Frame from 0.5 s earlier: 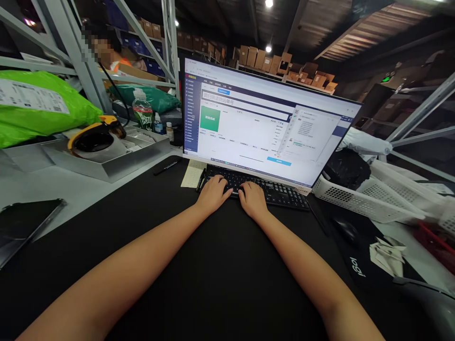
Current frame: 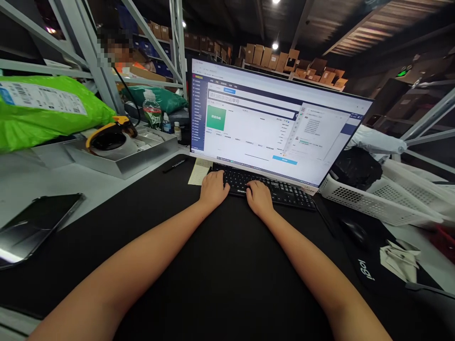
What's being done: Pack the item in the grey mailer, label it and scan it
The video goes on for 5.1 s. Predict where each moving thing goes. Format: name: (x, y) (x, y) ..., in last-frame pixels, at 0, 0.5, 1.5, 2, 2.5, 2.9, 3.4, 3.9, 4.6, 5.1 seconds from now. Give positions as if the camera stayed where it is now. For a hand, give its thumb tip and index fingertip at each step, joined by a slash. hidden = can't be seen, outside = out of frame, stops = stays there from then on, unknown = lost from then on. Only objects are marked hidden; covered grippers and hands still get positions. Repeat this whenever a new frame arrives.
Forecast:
left hand: (225, 182)/(224, 172) (220, 181)/(228, 168) (226, 184)/(235, 170) (225, 183)/(233, 169) (235, 186)/(237, 177) (234, 187)/(235, 186) (231, 186)/(233, 176) (229, 187)/(234, 173) (234, 187)/(235, 186) (232, 186)/(233, 186)

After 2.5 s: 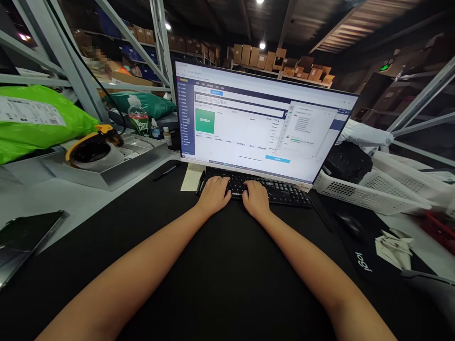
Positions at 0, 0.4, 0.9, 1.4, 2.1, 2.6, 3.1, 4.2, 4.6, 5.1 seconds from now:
left hand: (228, 190)/(229, 180) (227, 191)/(228, 190) (224, 191)/(226, 180) (222, 191)/(226, 177) (228, 191)/(228, 189) (225, 190)/(226, 190) stops
right hand: (245, 190)/(242, 184) (242, 192)/(241, 182) (248, 191)/(245, 185) (240, 193)/(240, 185) (241, 189)/(239, 188) (245, 191)/(242, 185) (242, 192)/(243, 186) (298, 200)/(302, 199) (303, 200)/(309, 194) (284, 205)/(281, 202)

